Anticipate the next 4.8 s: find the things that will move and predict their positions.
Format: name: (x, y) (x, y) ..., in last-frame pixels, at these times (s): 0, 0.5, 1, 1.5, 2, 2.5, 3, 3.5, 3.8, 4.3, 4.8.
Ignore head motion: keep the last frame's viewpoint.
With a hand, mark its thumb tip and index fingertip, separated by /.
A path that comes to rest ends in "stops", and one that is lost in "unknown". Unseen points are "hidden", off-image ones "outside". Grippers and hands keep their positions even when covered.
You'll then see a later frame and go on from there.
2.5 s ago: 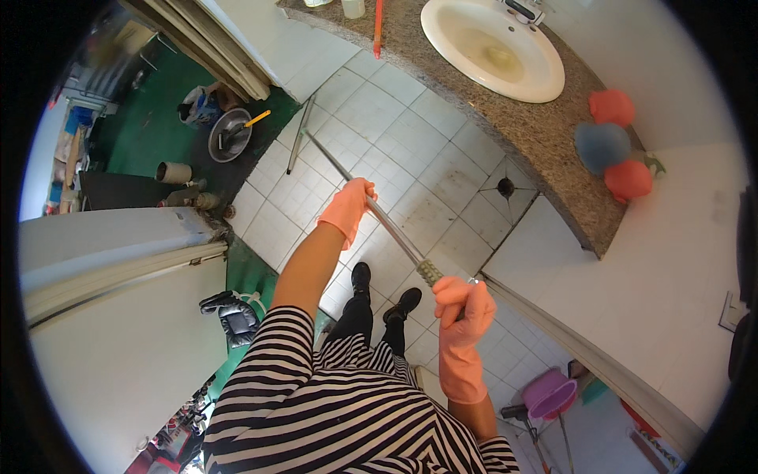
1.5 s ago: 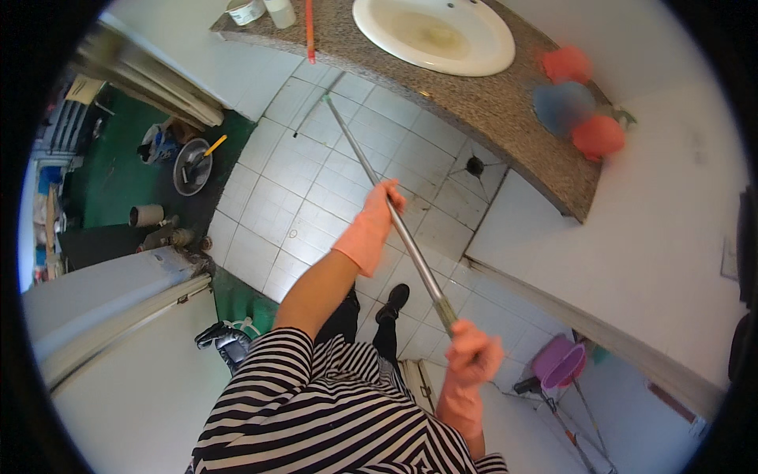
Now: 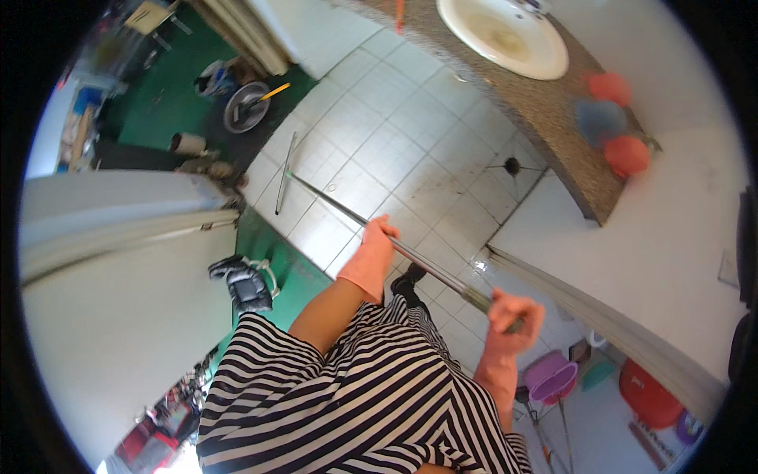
long-handled metal floor squeegee: (373, 228) (391, 234) (518, 240) (380, 272) (569, 267) (575, 245) (507, 228) (333, 294) (302, 305) (390, 250) (436, 213)
left hand: (381, 218)/(389, 224) (419, 239)/(419, 239) (526, 241)/(525, 248) (375, 257)/(374, 266) (543, 254)/(540, 254) (550, 242)/(550, 243) (479, 233)/(476, 234) (309, 313)/(305, 314) (254, 323)/(253, 322) (366, 262)/(361, 267) (418, 217)/(414, 219)
right hand: (541, 308)/(510, 310) (568, 296)/(544, 326) (643, 385)/(604, 398) (512, 313)/(498, 336) (650, 366)/(636, 380) (620, 351)/(604, 363) (480, 374)/(454, 361) (188, 393)/(195, 401) (146, 376)/(144, 388) (269, 373)/(268, 359) (318, 319)/(318, 293)

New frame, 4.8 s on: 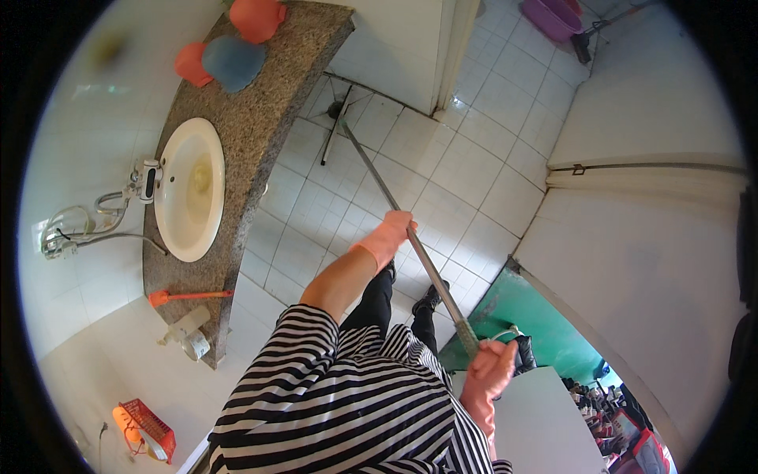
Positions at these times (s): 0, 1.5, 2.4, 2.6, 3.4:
long-handled metal floor squeegee: (399, 216) (400, 272) (219, 337) (217, 363) (243, 377)
left hand: (412, 220)/(416, 222) (419, 265)/(423, 268) (203, 349)/(206, 338) (195, 364)/(196, 354) (209, 401)/(207, 388)
right hand: (523, 348)/(496, 351) (520, 379)/(520, 360) (179, 390)/(167, 375) (138, 342)/(142, 336) (48, 252)/(50, 233)

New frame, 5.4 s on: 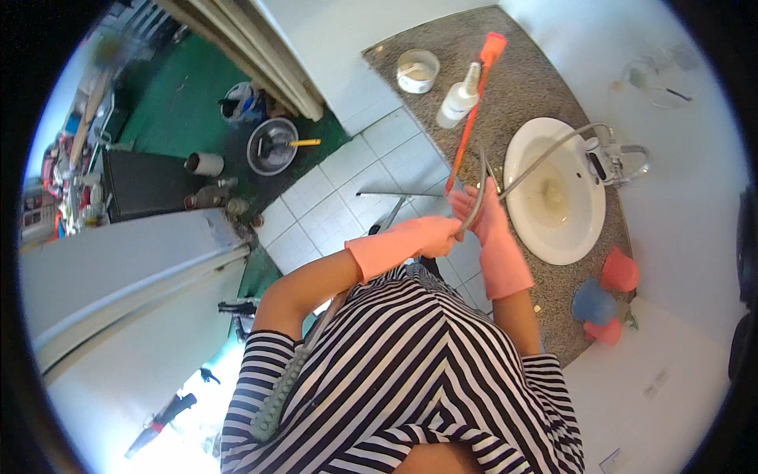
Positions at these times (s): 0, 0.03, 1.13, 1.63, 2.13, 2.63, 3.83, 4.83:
long-handled metal floor squeegee: (343, 294) (343, 294) (333, 277) (337, 269) (334, 274) (369, 347) stops
flexible metal hose: (503, 193) (503, 194) (458, 230) (464, 230) (456, 228) (436, 228) (419, 239) (412, 239)
small round tin of cleaning powder: (417, 71) (417, 71) (417, 71) (413, 70) (408, 76) (370, 177) (317, 246) (274, 256)
small white plastic spoon: (409, 71) (409, 71) (409, 71) (405, 73) (400, 79) (357, 186) (273, 284) (254, 323)
left hand: (447, 242)/(454, 237) (447, 251)/(455, 247) (358, 210)/(367, 214) (342, 210)/(352, 210) (335, 212)/(345, 213) (306, 221)/(315, 217) (299, 283)/(306, 281) (283, 317)/(288, 308)
right hand: (482, 180)/(463, 189) (486, 176)/(462, 184) (405, 104)/(404, 117) (401, 87)/(426, 80) (404, 95)/(416, 87) (375, 200)/(383, 186) (343, 255)/(339, 239) (296, 259)/(298, 244)

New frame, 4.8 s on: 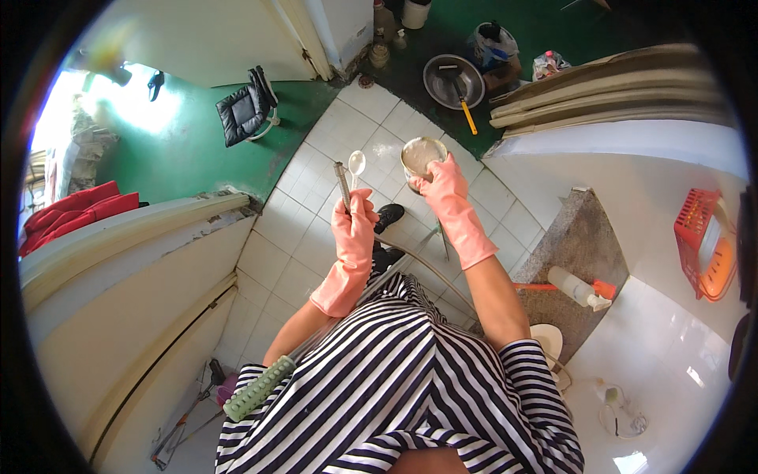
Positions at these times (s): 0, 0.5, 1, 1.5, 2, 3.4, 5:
long-handled metal floor squeegee: (349, 310) (349, 310) (349, 310) (349, 310) (349, 310) (421, 219) (405, 398)
flexible metal hose: (444, 278) (454, 282) (513, 330) (516, 331) (516, 312) (518, 326) (399, 411)
small round tin of cleaning powder: (424, 161) (475, 185) (488, 211) (541, 245) (598, 235) (607, 256) (607, 256)
small white plastic spoon: (356, 169) (376, 166) (509, 228) (534, 244) (595, 230) (621, 253) (621, 253)
left hand: (357, 195)/(367, 196) (371, 191)/(383, 193) (480, 227)/(476, 235) (506, 235)/(498, 238) (503, 222)/(498, 230) (518, 240)/(506, 222) (311, 253)/(317, 245)
right hand: (414, 181)/(430, 177) (463, 199)/(475, 199) (464, 230)/(473, 228) (509, 242)/(514, 240) (586, 225)/(587, 230) (514, 242)/(503, 242) outside

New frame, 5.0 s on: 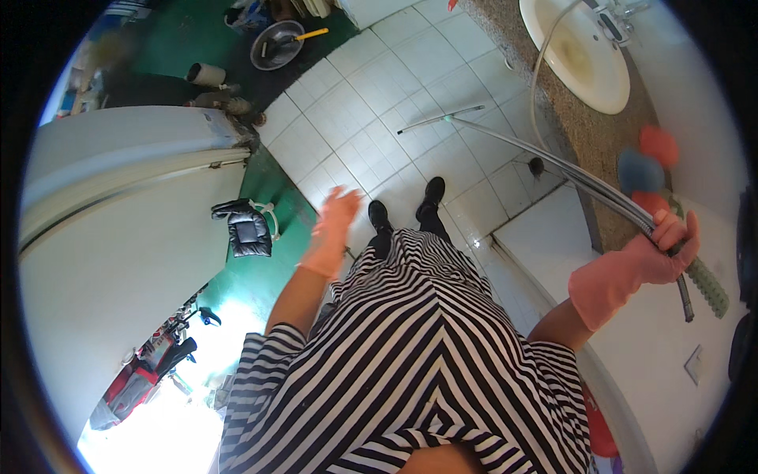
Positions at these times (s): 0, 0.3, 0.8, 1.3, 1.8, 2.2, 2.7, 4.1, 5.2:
long-handled metal floor squeegee: (563, 164) (548, 189) (497, 175) (488, 176) (537, 179) (533, 288) (525, 370) (555, 257) (547, 257)
flexible metal hose: (547, 154) (539, 182) (497, 154) (498, 156) (515, 155) (551, 210) (589, 393) (593, 195) hidden
left hand: (351, 194)/(351, 187) (274, 253)/(272, 253) (316, 258)/(324, 255) (294, 269)/(301, 266) (309, 271)/(314, 268) (295, 230)/(303, 228) (371, 177)/(373, 163) (565, 309)/(558, 297) (603, 305)/(605, 282)
right hand: (692, 235)/(687, 209) (674, 238)/(663, 220) (661, 182)/(649, 180) (658, 171)/(643, 156) (661, 177)/(652, 174) (584, 318)/(571, 315) (527, 400)/(523, 390) (511, 328)/(510, 321) (442, 390)/(439, 385)

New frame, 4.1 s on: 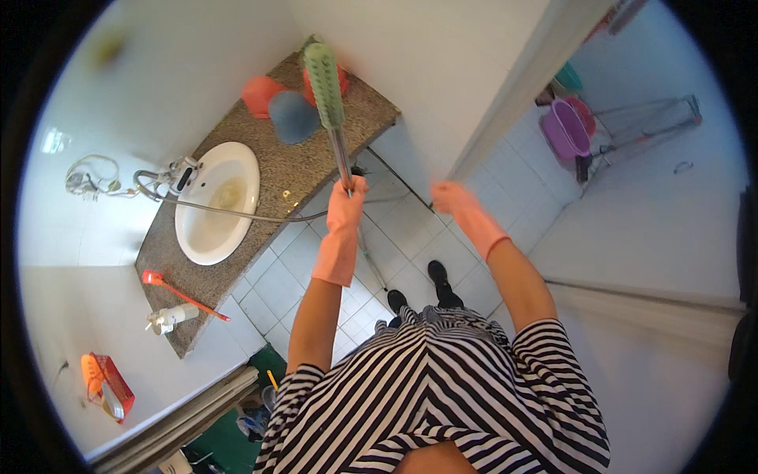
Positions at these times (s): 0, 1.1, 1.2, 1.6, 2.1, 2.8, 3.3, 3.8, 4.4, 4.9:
long-handled metal floor squeegee: (349, 190) (368, 181) (380, 191) (423, 210) stops
dark steel wool scrubber: hidden hidden hidden hidden hidden (546, 144) (557, 133) (572, 127) (582, 93) (524, 94)
left hand: (365, 177)/(364, 184) (377, 112)/(362, 118) (384, 122)/(370, 128) (421, 179)/(414, 189) (491, 132)/(488, 142) (564, 124)/(564, 132) (565, 118)/(565, 124) (567, 110)/(567, 115) (566, 104)/(564, 108) (531, 112)/(526, 117)
right hand: (438, 189)/(436, 190) (558, 212)/(556, 217) (559, 199)/(557, 203) (577, 196)/(576, 202) (574, 133)/(572, 139) (543, 142)/(545, 143) (557, 128)/(559, 133) (571, 121)/(572, 124) (584, 86)/(581, 90) (523, 88)/(521, 91)

